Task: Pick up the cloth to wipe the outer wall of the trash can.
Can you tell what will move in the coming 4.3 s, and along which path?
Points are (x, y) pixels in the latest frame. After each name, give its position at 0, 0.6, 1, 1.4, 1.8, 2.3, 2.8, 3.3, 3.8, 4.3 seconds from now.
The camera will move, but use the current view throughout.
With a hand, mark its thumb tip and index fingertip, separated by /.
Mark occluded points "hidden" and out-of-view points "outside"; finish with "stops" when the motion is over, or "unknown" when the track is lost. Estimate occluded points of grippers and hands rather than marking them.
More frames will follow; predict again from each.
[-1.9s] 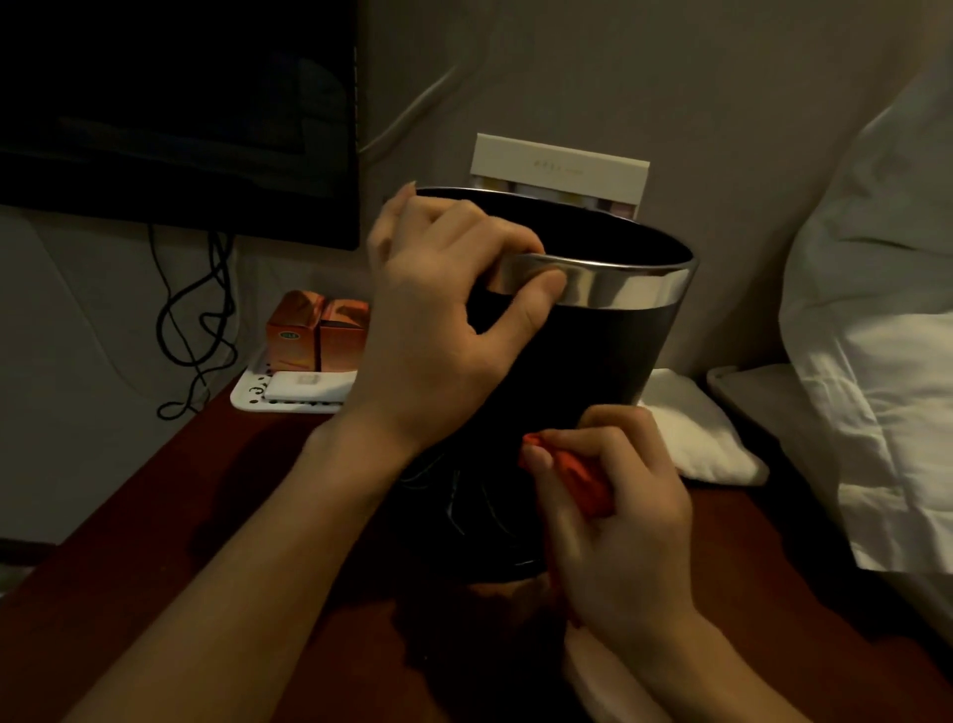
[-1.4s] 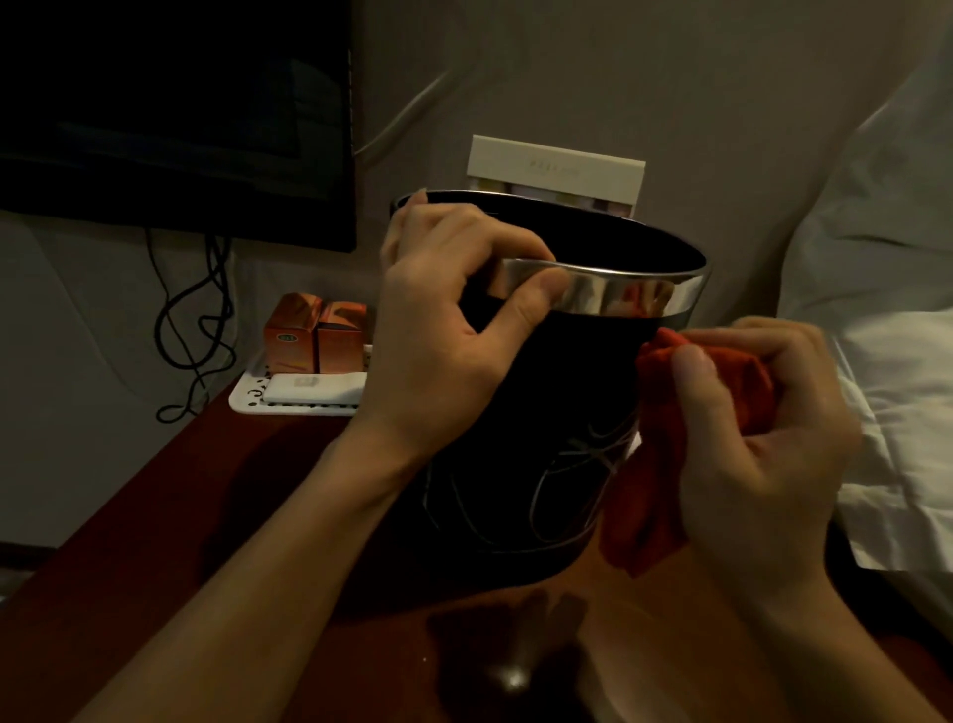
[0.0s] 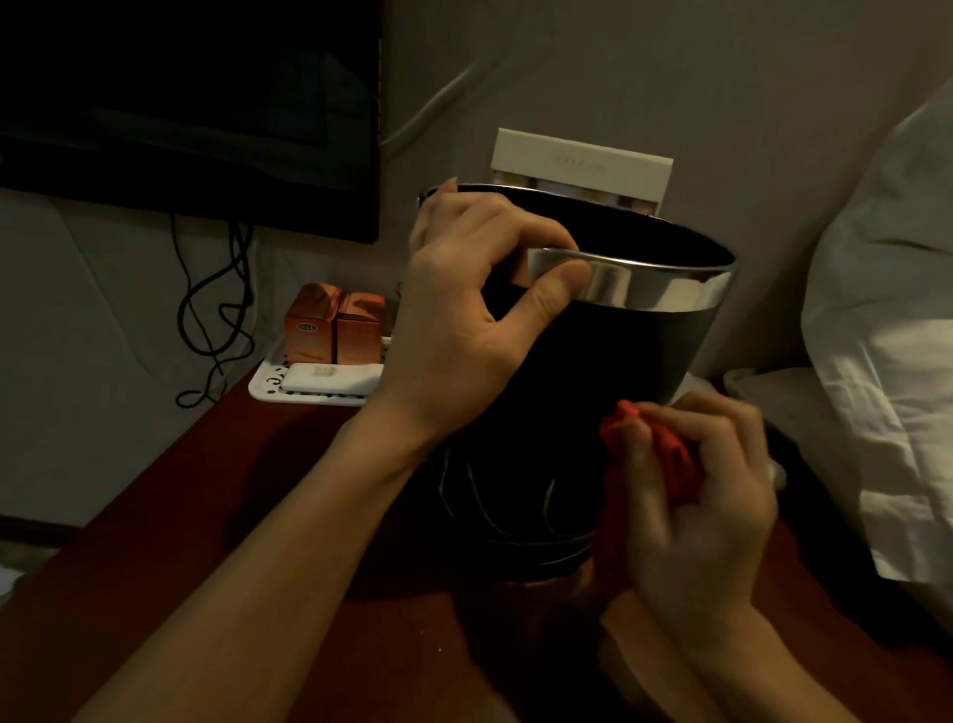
red cloth: (648, 470) (585, 513) (662, 452) (664, 460) (667, 458) (674, 425) (707, 415) (578, 505) (638, 473) (653, 462)
left hand: (573, 257)/(567, 248) (545, 248)/(554, 239) (598, 273)/(590, 243) (583, 267)/(579, 239) (579, 266)/(575, 238) (598, 276)/(600, 243) (559, 250)/(549, 236) (623, 290)/(607, 249) (606, 282)/(585, 244) (607, 285)/(586, 247)
right hand: (640, 424)/(641, 415) (556, 481)/(558, 464) (695, 393)/(698, 392) (660, 408)/(661, 396) (671, 404)/(670, 395) (693, 366)/(692, 363) (752, 341)/(747, 352) (559, 468)/(569, 449) (621, 438)/(624, 429) (654, 419)/(654, 411)

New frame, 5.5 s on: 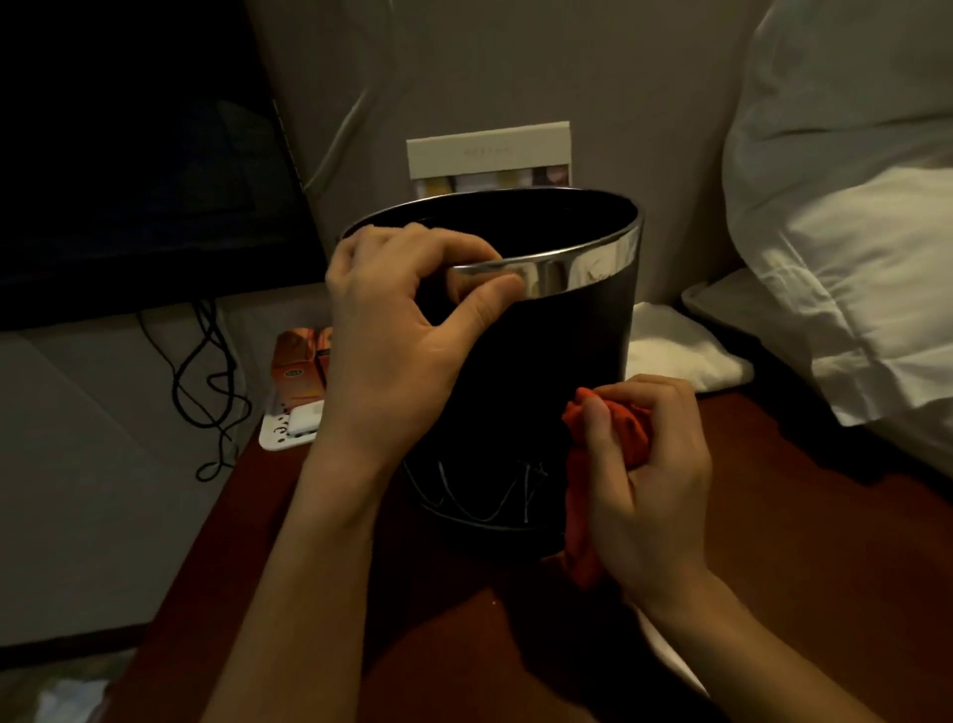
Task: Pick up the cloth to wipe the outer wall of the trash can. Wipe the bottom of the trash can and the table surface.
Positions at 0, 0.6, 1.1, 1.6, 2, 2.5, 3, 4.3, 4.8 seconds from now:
red cloth: (599, 455) (582, 469) (563, 501) (551, 565) (562, 583) (568, 572) (534, 590) (461, 595) (511, 670)
left hand: (520, 277)/(505, 256) (514, 277)/(501, 254) (504, 287)/(495, 238) (599, 626)/(537, 477) (570, 621)/(563, 502) (621, 591)/(578, 462) (570, 537)/(536, 452) (515, 536)/(471, 468) (552, 703)/(524, 564)
right hand: (595, 401)/(598, 397) (559, 449)/(573, 429) (534, 461)/(543, 466) (585, 503)/(560, 479) (577, 532)/(584, 496) (594, 502)/(558, 493) (652, 368)/(599, 412) (497, 271)/(551, 249) (517, 266)/(559, 245)

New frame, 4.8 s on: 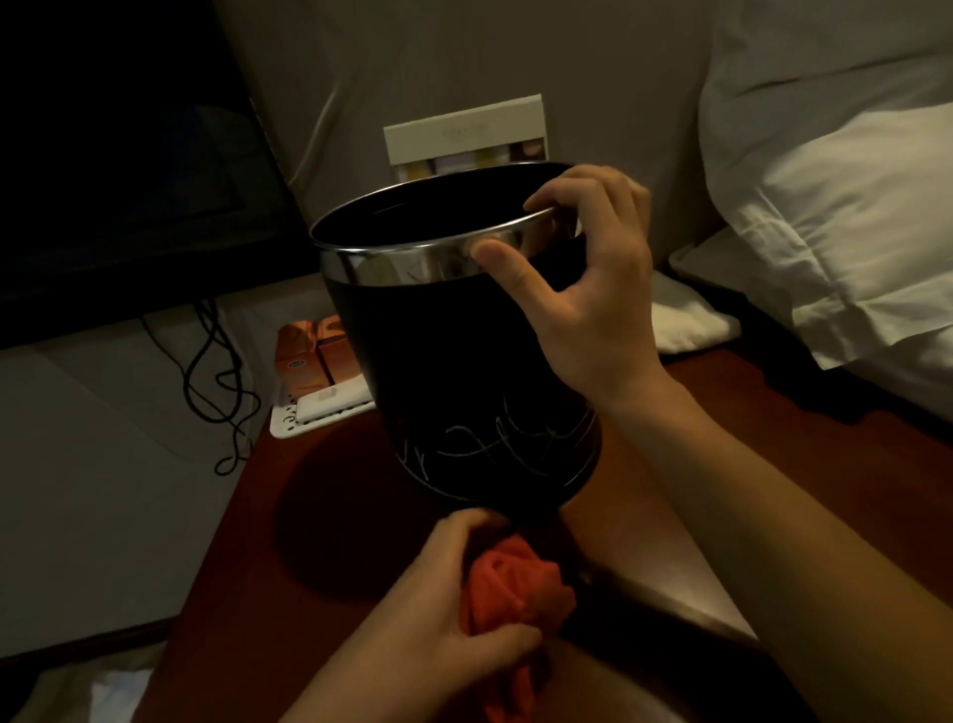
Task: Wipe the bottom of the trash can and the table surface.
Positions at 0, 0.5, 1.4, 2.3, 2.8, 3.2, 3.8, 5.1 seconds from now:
red cloth: (511, 604) (455, 638) (559, 683) (517, 628) (433, 539) (368, 477) (381, 475) (435, 448)
left hand: (549, 628)/(518, 512) (454, 566)/(468, 535) outside/(541, 576) (596, 651)/(500, 557) (455, 472)/(424, 445) (393, 429)/(369, 431) (404, 442)/(396, 422) (454, 435)/(440, 414)
right hand: (487, 236)/(528, 214) (486, 236)/(531, 216) (488, 231)/(531, 215) (486, 235)/(531, 212) (467, 228)/(519, 233) (488, 243)/(524, 226) (456, 254)/(504, 233) (454, 250)/(504, 231)

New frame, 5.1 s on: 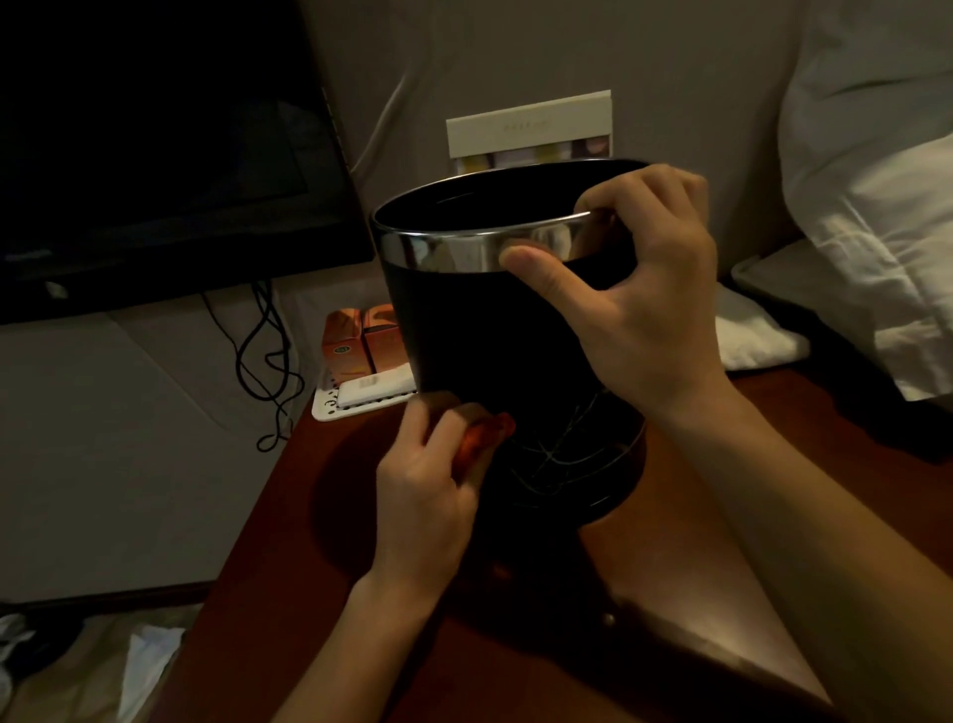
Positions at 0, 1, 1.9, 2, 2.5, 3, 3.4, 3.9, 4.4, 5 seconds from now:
red cloth: (476, 444) (464, 418) (421, 393) (438, 405) (438, 417) (460, 429) (449, 402) (464, 427) (481, 440) (449, 403)
left hand: (497, 432)/(483, 410) (485, 411)/(474, 396) (452, 369)/(436, 388) (468, 384)/(453, 392) (445, 379)/(442, 347) (483, 383)/(477, 378) (474, 380)/(460, 372) (486, 411)/(476, 402) (509, 428)/(501, 413) (474, 392)/(466, 394)
right hand: (518, 241)/(569, 225) (560, 234)/(615, 209) (576, 239)/(632, 191) (573, 236)/(634, 190) (569, 231)/(631, 186) (567, 231)/(627, 188) (558, 235)/(623, 188) (551, 244)/(616, 197) stops

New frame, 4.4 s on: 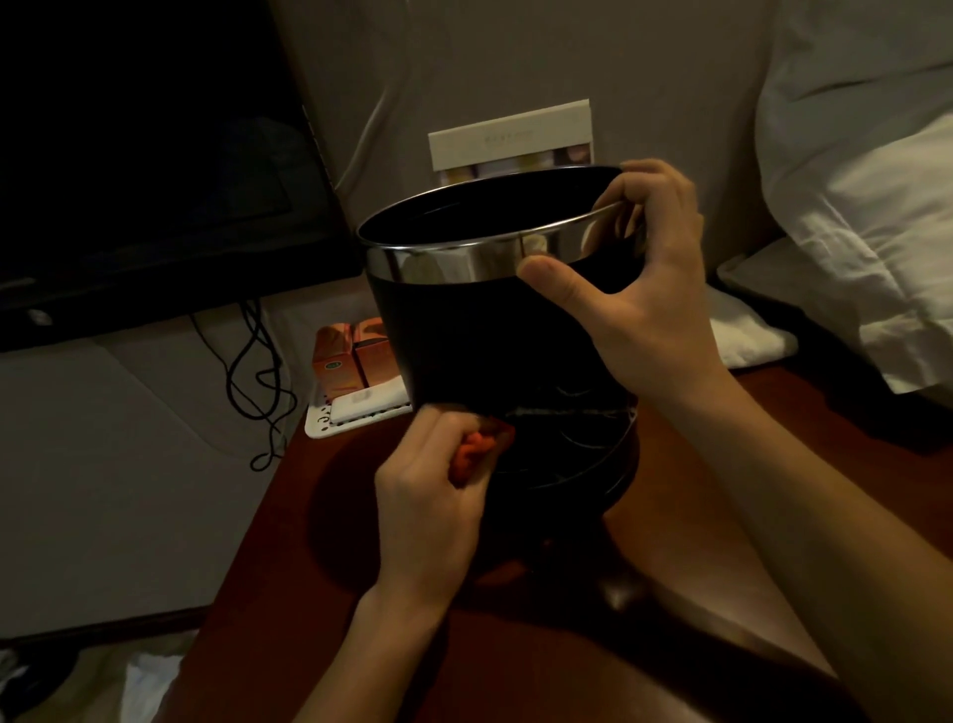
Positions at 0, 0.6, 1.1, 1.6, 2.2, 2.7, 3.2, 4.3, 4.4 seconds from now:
red cloth: (474, 453) (440, 417) (465, 453) (431, 449) (436, 452) (445, 454) (435, 416) (449, 441) (447, 427)
left hand: (502, 439)/(493, 424) (465, 405)/(456, 408) (495, 441)/(481, 440) (463, 433)/(453, 424) (467, 436)/(454, 431) (478, 437)/(461, 439) (465, 397)/(452, 402) (474, 427)/(462, 417) (471, 414)/(463, 405)
right hand: (530, 255)/(593, 206) (530, 255)/(593, 207) (532, 256)/(595, 206) (576, 246)/(611, 192) (549, 250)/(608, 196) (543, 249)/(600, 203) stops

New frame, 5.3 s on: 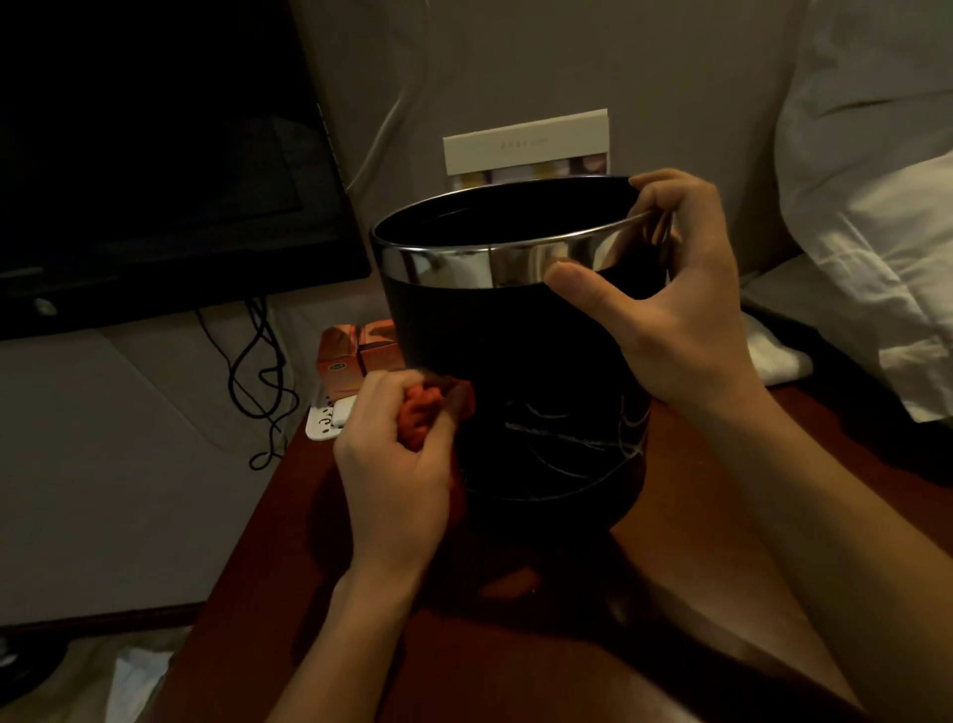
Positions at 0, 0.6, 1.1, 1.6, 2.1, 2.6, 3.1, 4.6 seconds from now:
red cloth: (429, 414) (470, 450) (479, 443) (421, 447) (417, 424) (444, 414) (447, 427) (425, 444)
left hand: (465, 386)/(449, 391) (504, 435)/(494, 426) (512, 432)/(499, 422) (446, 434)/(442, 429) (449, 394)/(436, 373) (477, 392)/(464, 379) (484, 413)/(468, 403) (459, 419)/(444, 412)
right hand: (559, 257)/(631, 205) (552, 260)/(629, 205) (547, 265)/(619, 218) (595, 249)/(633, 199) (569, 258)/(635, 213) (561, 255)/(632, 212) (561, 260)/(631, 216) (582, 249)/(620, 205)

